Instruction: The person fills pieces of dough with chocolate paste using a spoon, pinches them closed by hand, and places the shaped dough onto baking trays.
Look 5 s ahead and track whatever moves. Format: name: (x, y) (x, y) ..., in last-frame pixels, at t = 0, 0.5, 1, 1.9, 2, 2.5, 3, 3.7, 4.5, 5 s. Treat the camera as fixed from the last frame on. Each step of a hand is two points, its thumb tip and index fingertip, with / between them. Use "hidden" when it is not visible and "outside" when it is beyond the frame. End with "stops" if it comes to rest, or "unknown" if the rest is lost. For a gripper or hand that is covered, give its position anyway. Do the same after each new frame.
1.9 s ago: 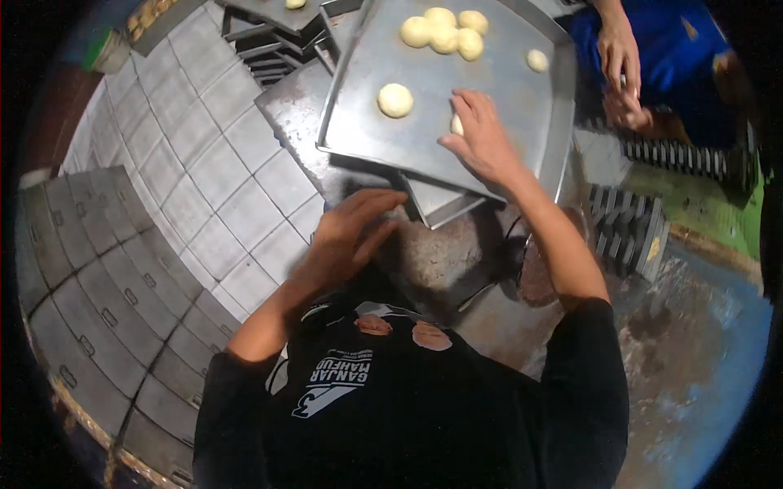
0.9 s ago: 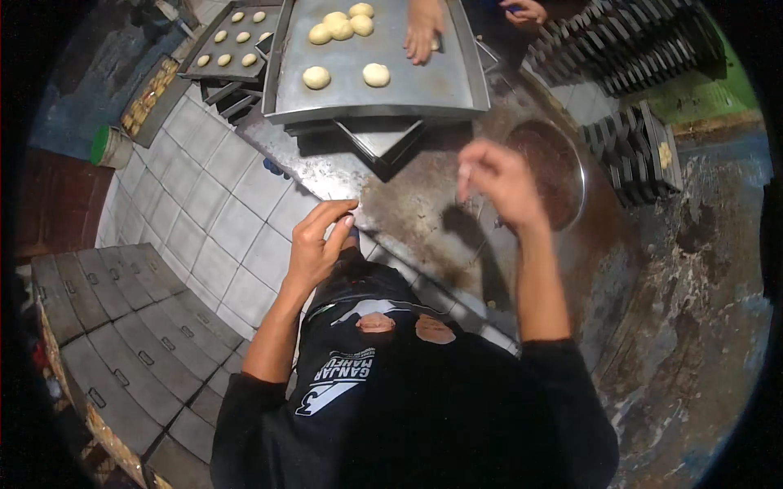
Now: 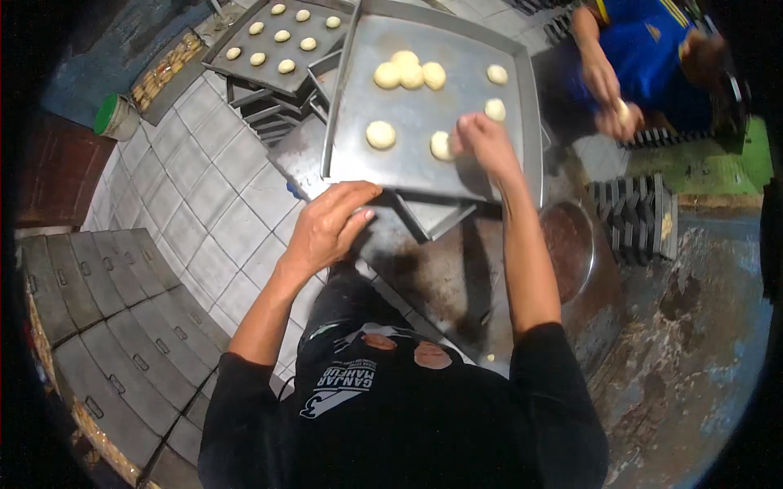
metal spoon: (507, 303) (507, 303) (507, 303) (488, 286) (488, 287) (516, 264) (492, 282) (497, 294) stops
pale dough ball: (433, 76) (482, 109) (489, 311) (480, 286) (483, 275) (503, 246) (488, 246) (498, 339) (455, 356) (465, 254)
left hand: (370, 215)/(378, 192) (422, 167)/(422, 142) (494, 293)/(483, 307) (478, 305)/(488, 282) (483, 292)/(493, 270) (505, 260)/(511, 239) (490, 254)/(493, 245) (512, 353)/(506, 343) (478, 372)/(479, 344) (479, 234)/(482, 209)
right hand: (462, 122)/(456, 132) (483, 115)/(486, 113) (477, 313)/(482, 301) (483, 305)/(483, 305) (493, 307)/(490, 307) (529, 280)/(524, 280) (502, 313)/(504, 306) (505, 354)/(519, 343) (469, 372)/(474, 353) (486, 235)/(467, 233)

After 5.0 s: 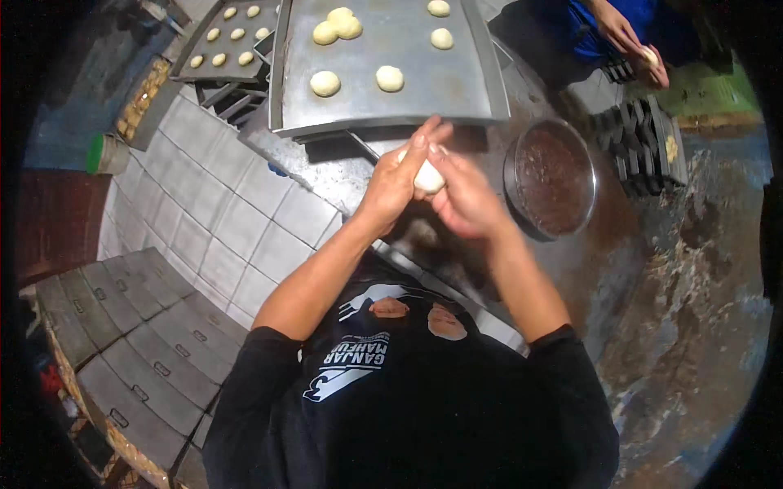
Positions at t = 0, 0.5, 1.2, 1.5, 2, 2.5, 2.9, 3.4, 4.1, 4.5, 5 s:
metal spoon: (493, 229) (493, 229) (493, 229) (493, 229) (493, 229) (492, 223) (516, 196) (508, 180) (486, 223) stops
pale dough ball: (426, 175) (434, 129) (443, 77) stops
pale dough ball: (349, 27) (349, 27) (346, 37) (437, 131) (481, 297) (462, 259) (483, 189) (499, 167) (493, 246) (495, 287) (471, 303)
left hand: (423, 141)/(430, 123) (301, 114)/(300, 88) (324, 49)/(327, 34) (427, 102)/(436, 110) (482, 256)/(481, 260) (460, 279)/(471, 244) (481, 208)/(486, 187) (501, 183)/(499, 158) (493, 262)/(496, 231) (512, 287)/(514, 268) (482, 299)/(486, 272)
right hand: (435, 143)/(417, 148) (435, 91)/(429, 69) (356, 39)/(365, 42) (439, 130)/(451, 119) (486, 294)/(486, 278) (491, 243)/(495, 237) (522, 211)/(520, 215) (523, 203)/(518, 200) (501, 253)/(509, 231) (506, 287)/(512, 276) (497, 303)/(502, 277)

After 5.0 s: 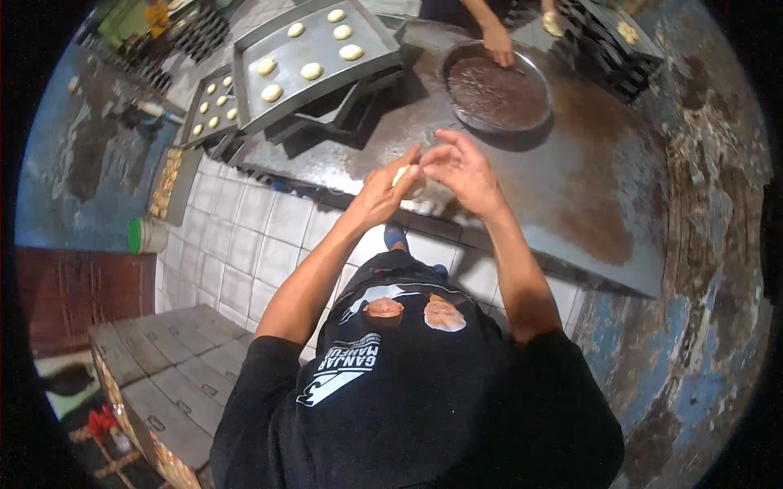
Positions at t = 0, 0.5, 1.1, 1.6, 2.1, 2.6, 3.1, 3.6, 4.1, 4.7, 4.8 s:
metal spoon: (451, 150) (451, 150) (451, 150) (451, 150) (451, 150) (451, 150) (441, 148) (457, 99) (445, 111) (449, 139) (449, 139)
pale dough ball: (403, 178) (330, 127) (295, 53) stops
pale dough ball: (267, 66) (267, 66) (267, 66) (267, 66) (313, 111) (416, 178) (403, 154) (412, 105) (435, 120) (442, 168) (447, 171)
left hand: (420, 178)/(422, 159) (312, 114)/(342, 102) (237, 115)/(236, 107) (232, 109)/(235, 103) (290, 92)/(305, 98) (402, 186)/(403, 178) (419, 165)/(417, 146) (425, 109)/(420, 90) (432, 115)/(429, 100) (460, 180)/(450, 158) (467, 177)/(462, 169)
right hand: (428, 168)/(425, 147) (329, 132)/(340, 117) (299, 56)/(302, 43) (272, 53)/(281, 51) (303, 109)/(307, 95) (413, 184)/(415, 172) (447, 167)/(451, 165) (467, 112)/(465, 117) (451, 142)/(449, 131) (466, 173)/(467, 148) (474, 177)/(481, 153)

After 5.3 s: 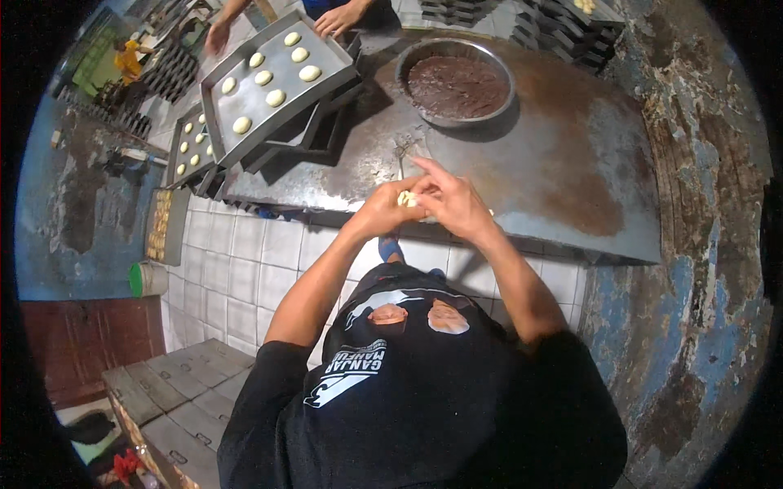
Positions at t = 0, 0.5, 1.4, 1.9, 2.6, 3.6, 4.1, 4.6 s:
large metal baking tray: (275, 83) (275, 83) (275, 83) (275, 83) (275, 83) (275, 83) (260, 91) (182, 126)
pale dough ball: (407, 199) (345, 196) (275, 138) (222, 146) (176, 156) stops
left hand: (426, 202)/(427, 181) (356, 200)/(355, 175) (195, 139)/(199, 130) (194, 229)/(197, 228) (184, 240)/(189, 236) (224, 159)/(232, 158) (221, 153)/(228, 152) (168, 181)/(171, 181)
right hand: (422, 198)/(416, 165) (339, 191)/(332, 167) (215, 123)/(218, 128) (237, 118)/(234, 105) (223, 133)/(219, 126) (221, 149)/(228, 150) (293, 225)/(304, 216) (260, 214)/(265, 201)

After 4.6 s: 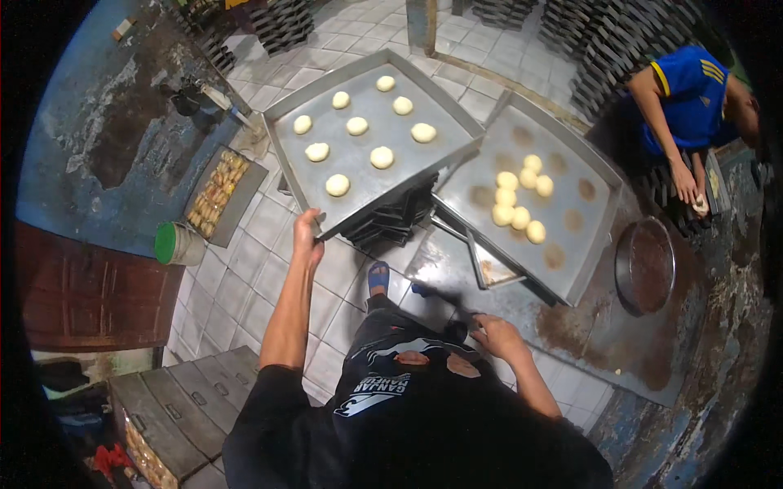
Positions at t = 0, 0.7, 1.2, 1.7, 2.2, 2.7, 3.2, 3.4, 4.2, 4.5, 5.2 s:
large metal baking tray: (365, 134) (350, 149) (344, 139) stops
pale dough ball: (536, 231) (536, 231) (536, 231) (536, 231) (536, 231) (536, 231) (536, 231) (536, 231) (536, 231) (538, 231) (597, 359)
left hand: (319, 210)/(321, 208) (314, 206)/(305, 204) (306, 135)/(299, 125) (322, 127)/(315, 115) (346, 142)/(339, 121) (315, 144)/(299, 127) (303, 247)/(298, 230) (349, 263)/(350, 247) (495, 310)/(507, 295) (517, 279)/(522, 265) (605, 342)/(595, 357)
right hand: (474, 335)/(477, 317) (349, 146)/(355, 148) (333, 120)/(335, 110) (332, 103)/(335, 102) (376, 91)/(384, 91) (388, 131)/(402, 118) (316, 244)/(319, 243) (377, 302)/(379, 302) (528, 334)/(525, 341) (541, 227)/(545, 229) (589, 364)/(588, 355)

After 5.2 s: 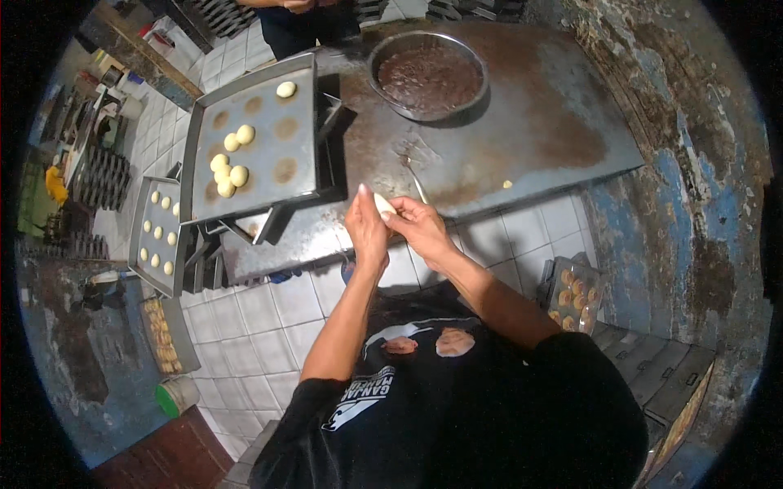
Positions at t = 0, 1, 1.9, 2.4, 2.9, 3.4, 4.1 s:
metal spoon: (415, 178) (407, 122) (414, 139) (425, 154) stops
pale dough ball: (383, 205) (368, 158) (388, 134) (431, 168) (478, 185) (439, 225) (293, 216)
left hand: (362, 185)/(378, 206) (387, 163)/(372, 145) (389, 141)/(381, 128) (455, 174)/(437, 159) (499, 176)/(476, 145) (456, 214)/(413, 176) (269, 195)/(291, 181)
right hand: (384, 217)/(380, 209) (423, 130)/(421, 133) (438, 154)/(435, 143) (462, 167)/(451, 140) (491, 170)/(489, 146) (454, 205)/(434, 168) (284, 199)/(282, 206)

